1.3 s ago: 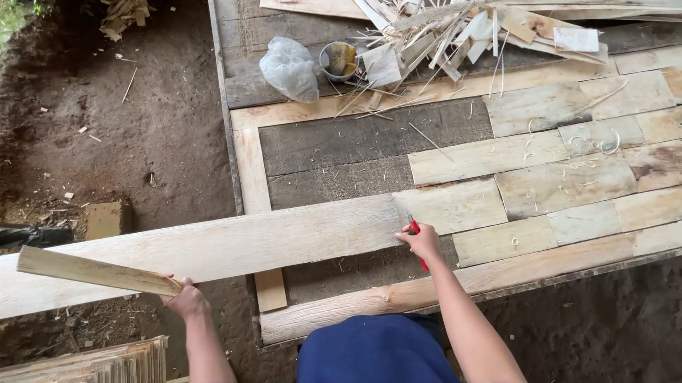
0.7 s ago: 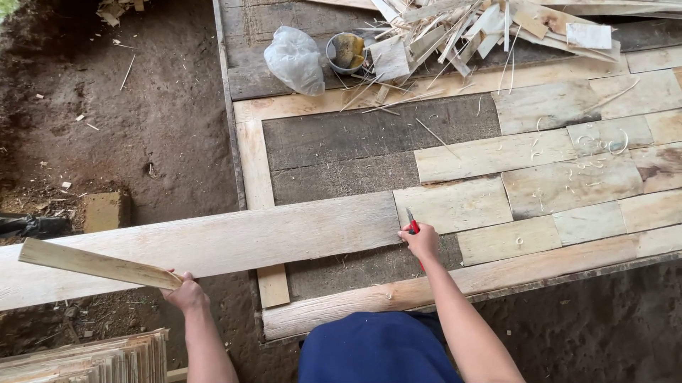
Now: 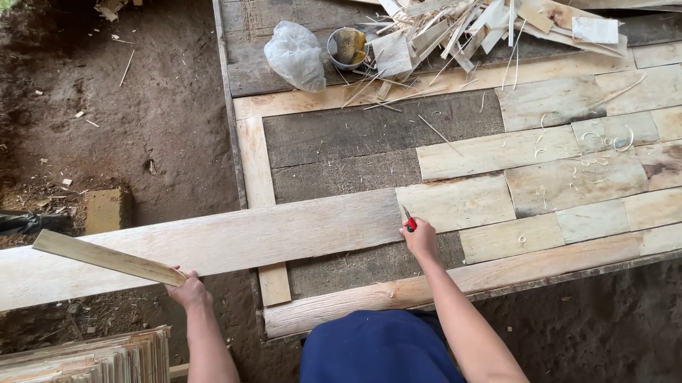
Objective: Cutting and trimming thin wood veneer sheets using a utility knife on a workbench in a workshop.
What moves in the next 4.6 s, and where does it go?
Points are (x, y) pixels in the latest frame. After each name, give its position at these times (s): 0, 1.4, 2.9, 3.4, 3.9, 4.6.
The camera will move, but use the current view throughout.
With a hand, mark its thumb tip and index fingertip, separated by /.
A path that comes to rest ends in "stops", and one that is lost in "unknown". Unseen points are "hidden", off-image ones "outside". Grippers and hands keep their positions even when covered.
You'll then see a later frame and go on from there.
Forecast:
long pale veneer sheet: (202, 244) (205, 243) (219, 240) stops
narrow wooden straightedge strip: (109, 259) (304, 191) stops
red utility knife: (413, 230) (403, 236) (415, 222) (417, 220) (419, 222) (413, 216)
left hand: (191, 271)/(175, 271) (292, 238)/(277, 228) (297, 244)/(280, 230) stops
right hand: (402, 230)/(402, 227) (389, 235)/(390, 230) (398, 229)/(404, 220) (401, 219)/(405, 215) (401, 221)/(405, 218) (396, 216)/(402, 220)

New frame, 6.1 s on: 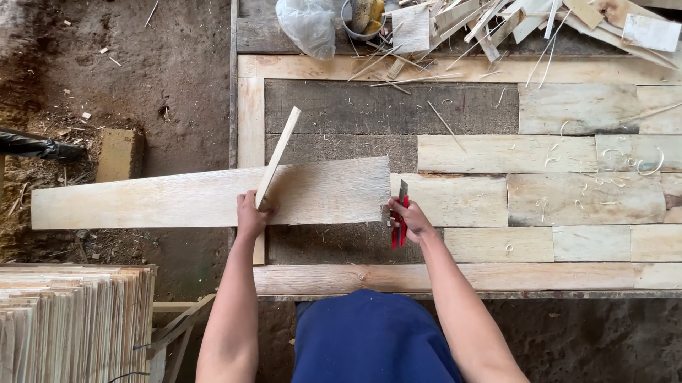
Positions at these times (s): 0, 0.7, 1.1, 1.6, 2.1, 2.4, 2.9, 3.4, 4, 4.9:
long pale veneer sheet: (211, 198) (207, 197) (206, 197) (201, 196) (199, 196) (188, 200) (186, 201) (189, 200) (187, 202) (173, 203)
narrow wooden straightedge strip: (278, 156) (281, 159) (281, 161) (284, 163) (287, 164) (304, 164) (308, 159) (311, 162) (311, 163) (332, 148)
red utility knife: (401, 215) (401, 204) (401, 205) (404, 203) (402, 200) (383, 191) (382, 209) (397, 223) (389, 221) (337, 182)
left hand: (278, 210)/(262, 195) (277, 212)/(263, 197) (278, 213)/(263, 197) (277, 212)/(263, 197) (277, 212)/(263, 198) (286, 205)/(269, 193) (290, 203)/(273, 189) (290, 202)/(275, 190) (290, 203)/(276, 193) (294, 203)/(281, 182)
right hand: (384, 200)/(386, 201) (383, 188)/(385, 193) (382, 190)/(387, 195) (381, 188)/(388, 191) (381, 186)/(388, 188) (358, 185)/(367, 182) (361, 202)/(362, 202) (380, 230)/(381, 218) (378, 230)/(385, 227) (316, 172)/(324, 175)

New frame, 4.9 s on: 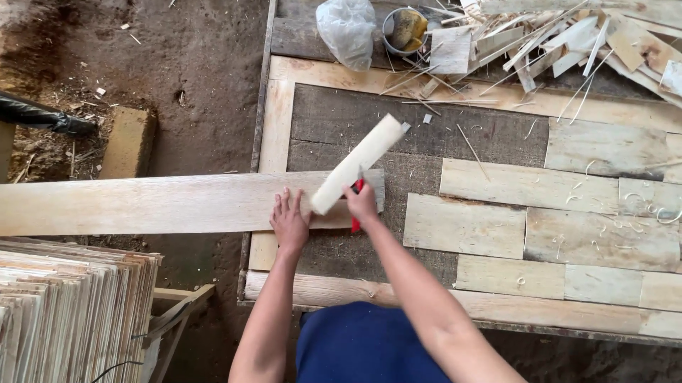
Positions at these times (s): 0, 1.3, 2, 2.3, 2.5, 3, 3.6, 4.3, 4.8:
long pale veneer sheet: (192, 204) (205, 204) stops
narrow wooden straightedge strip: (357, 164) (361, 204) stops
red utility knife: (358, 199) (393, 232) (397, 221) (402, 223) (396, 238) (392, 245) stops
left hand: (312, 215)/(301, 192) (363, 223)/(364, 191) stops
right hand: (339, 187)/(345, 190) (376, 216)/(379, 218) (381, 208)/(385, 207) (384, 211)/(385, 212) (377, 226)/(379, 227) (374, 236)/(377, 232) stops

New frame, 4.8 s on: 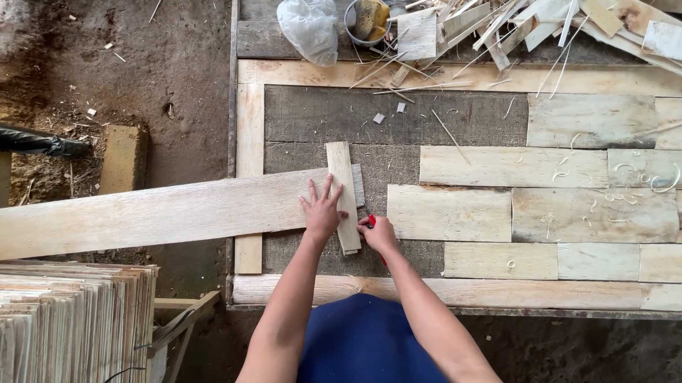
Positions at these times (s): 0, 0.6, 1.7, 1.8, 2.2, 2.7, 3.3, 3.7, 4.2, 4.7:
narrow wooden straightedge strip: (343, 198) (343, 196) (341, 196) (341, 196) (342, 196) (340, 196) (342, 196) (341, 196) (342, 197) (361, 187)
red utility knife: (377, 236) (380, 230) (355, 189) (357, 207) (365, 226) (356, 182) (354, 179) (357, 208) (363, 235) (379, 226)
left hand: (348, 216)/(342, 186) (346, 215)/(342, 182) (344, 214)/(342, 182) (346, 215)/(342, 182) (346, 214)/(342, 181) (345, 214)/(342, 182) (347, 214)/(343, 183) (345, 214)/(343, 182) (346, 213)/(335, 181) (328, 200)/(326, 186)
right hand: (359, 229)/(358, 225) (361, 216)/(372, 215) (347, 197)/(357, 196) (352, 209)/(363, 208) (354, 229)/(364, 235) (346, 184)/(358, 191) (344, 185)/(354, 189) (350, 212)/(359, 213) (338, 239)/(362, 236) (356, 240)/(373, 229)

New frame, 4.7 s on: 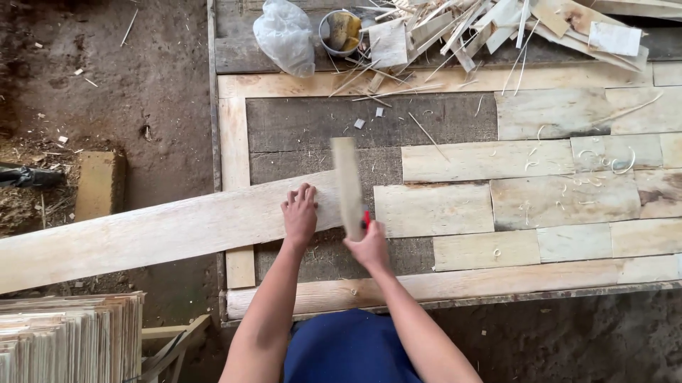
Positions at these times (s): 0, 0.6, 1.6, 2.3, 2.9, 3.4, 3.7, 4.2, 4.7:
long pale veneer sheet: (181, 228) (175, 229) (171, 227) (167, 224) (169, 224) (156, 225) stops
narrow wooden straightedge strip: (348, 189) (455, 203) (448, 203) stops
red utility knife: (369, 226) (458, 229) (453, 242) stops
left hand: (317, 205)/(314, 192) (318, 209)/(315, 175) (311, 225)/(312, 192) (312, 227)/(310, 192) (313, 226)/(311, 191) (316, 226)/(317, 195) stops
right hand: (347, 241)/(363, 230) (442, 236)/(462, 232) (347, 214)/(346, 216) (352, 196)/(348, 197) (345, 194)/(344, 195) (343, 203)/(349, 206) (356, 201)/(360, 200) (353, 211)/(359, 207) (344, 213)/(350, 213)

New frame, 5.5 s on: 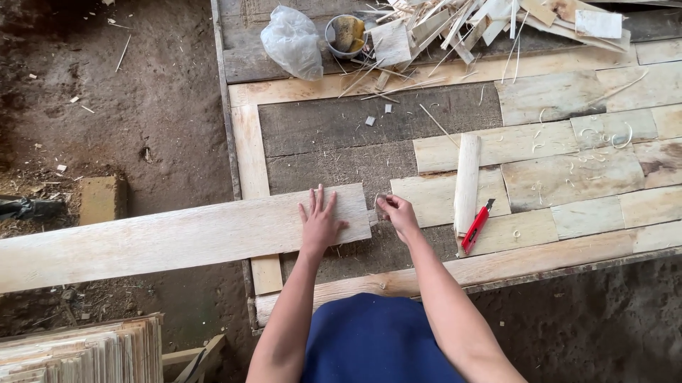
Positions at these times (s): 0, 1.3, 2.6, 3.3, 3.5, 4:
red utility knife: (476, 224) (476, 224) (393, 194) (373, 200) stops
right hand: (375, 199)/(377, 198) (372, 213)/(371, 209) (389, 210)/(391, 207) (369, 211)/(372, 214) stops

